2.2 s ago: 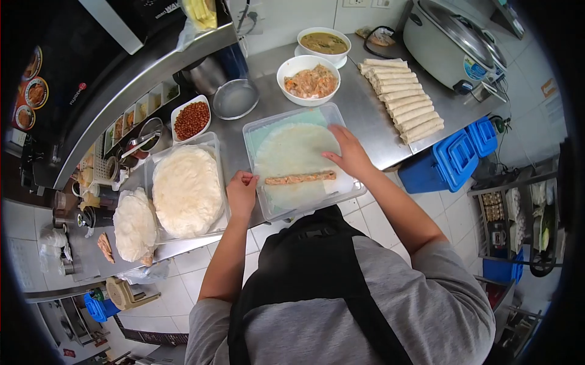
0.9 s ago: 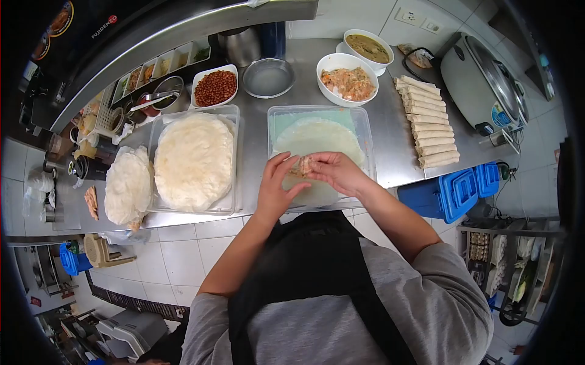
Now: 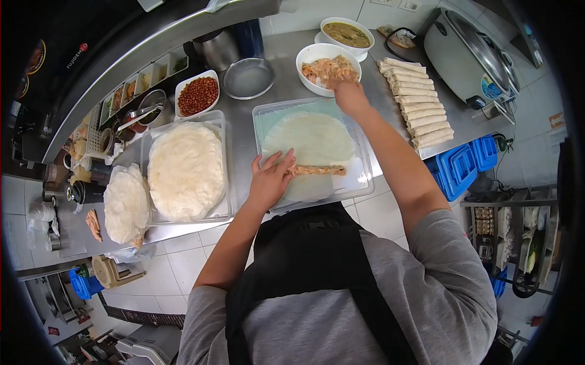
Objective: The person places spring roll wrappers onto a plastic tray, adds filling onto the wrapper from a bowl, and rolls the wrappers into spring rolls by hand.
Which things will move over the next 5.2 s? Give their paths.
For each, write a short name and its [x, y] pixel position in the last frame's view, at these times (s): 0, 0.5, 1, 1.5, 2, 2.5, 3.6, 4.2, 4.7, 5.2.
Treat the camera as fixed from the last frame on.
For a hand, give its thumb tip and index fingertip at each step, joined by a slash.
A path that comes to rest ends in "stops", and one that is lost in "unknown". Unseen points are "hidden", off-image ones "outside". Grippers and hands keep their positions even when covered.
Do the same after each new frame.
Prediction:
left hand: [291, 174]/[295, 158] [293, 176]/[293, 170] [288, 173]/[289, 170] [296, 179]/[294, 165] [283, 179]/[283, 157] [265, 165]/[259, 162] [347, 186]/[339, 182] [339, 182]/[337, 179] [341, 183]/[339, 179] [343, 176]/[342, 165]
right hand: [336, 92]/[331, 84] [297, 166]/[288, 162] [300, 172]/[299, 168] [298, 177]/[294, 167] [291, 178]/[291, 169] [348, 170]/[355, 161] [360, 167]/[353, 160] [354, 167]/[345, 157] [339, 163]/[342, 155] [334, 148]/[336, 140]

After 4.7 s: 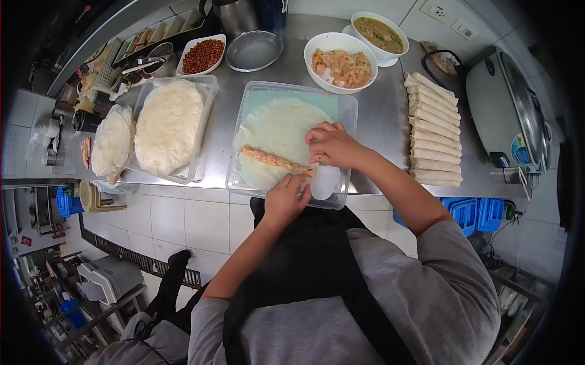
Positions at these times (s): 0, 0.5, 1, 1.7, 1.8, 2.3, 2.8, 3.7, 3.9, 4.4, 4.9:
round spring roll wrapper: [283, 142] [286, 140] [286, 136] [264, 148] [261, 148] [261, 150] [274, 150] [270, 144] [270, 147] [274, 140] [283, 131]
strip of orange meat filling: [277, 162] [277, 162] [277, 162] [277, 162] [277, 162] [277, 162] [277, 162] [277, 162] [277, 162] [280, 161] [280, 150]
left hand: [306, 187]/[305, 182] [311, 181]/[313, 169] [311, 181]/[313, 171] [243, 168]/[242, 153] [227, 166]/[224, 151] [241, 158]/[235, 142] [239, 161]/[241, 150] [232, 167]/[246, 161] [235, 175]/[245, 169] [247, 153]/[251, 148] [252, 127]/[257, 123]
right hand: [313, 165]/[320, 158] [313, 148]/[318, 140] [320, 157]/[321, 150] [254, 128]/[243, 116] [243, 127]/[232, 114] [254, 139]/[250, 141] [264, 124]/[255, 125] [298, 165]/[296, 150] [286, 205]/[284, 190] [287, 192]/[295, 180] [307, 146]/[312, 142]

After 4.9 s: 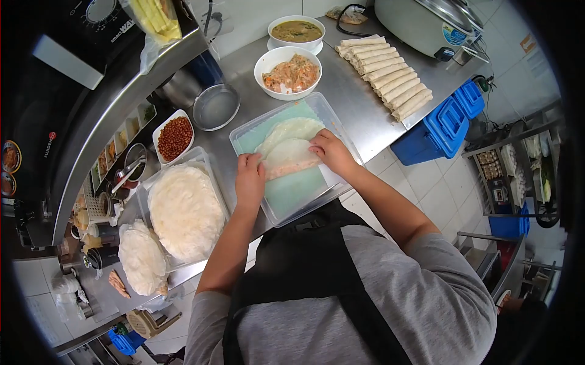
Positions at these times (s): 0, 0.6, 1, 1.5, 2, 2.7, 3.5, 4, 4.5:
round spring roll wrapper: [290, 149] [293, 147] [297, 159] [297, 165] [296, 168] [296, 175] [297, 184] [302, 188] [297, 157]
left hand: [260, 165]/[261, 159] [297, 176]/[294, 160] [302, 189]/[301, 175] [328, 192]/[329, 178] [324, 194]/[326, 180] [293, 212]/[291, 199] [292, 226]/[291, 214] [279, 177]/[267, 167] [272, 148]/[268, 142]
right hand: [311, 150]/[312, 144] [306, 174]/[301, 163] [330, 173]/[322, 165] [331, 168]/[329, 164] [333, 193]/[330, 184] [330, 198]/[324, 188] [327, 208]/[319, 197] [310, 158]/[312, 136] [310, 133]/[309, 126]

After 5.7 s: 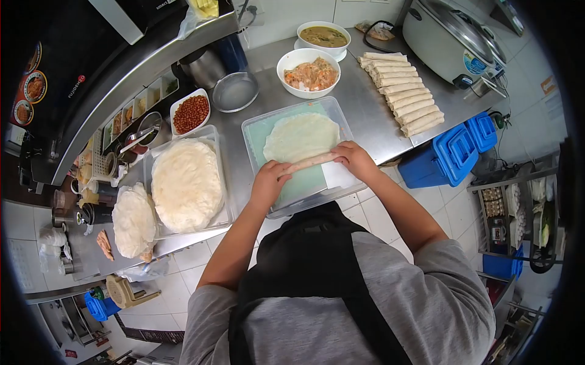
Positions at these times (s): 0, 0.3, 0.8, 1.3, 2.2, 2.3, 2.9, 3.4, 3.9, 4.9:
left hand: [290, 178]/[290, 165] [285, 179]/[283, 171] [277, 168]/[276, 166] [293, 176]/[293, 166] [283, 154]/[285, 150] [294, 161]/[296, 154] [293, 159]/[296, 147] [283, 165]/[280, 155] [295, 160]/[296, 149] [297, 169]/[296, 157]
right hand: [337, 161]/[333, 150] [342, 163]/[339, 155] [339, 153]/[338, 151] [339, 158]/[337, 149] [336, 140]/[335, 137] [338, 140]/[336, 136] [337, 149]/[331, 139] [339, 151]/[333, 145] [327, 148]/[322, 138] [317, 164]/[313, 153]

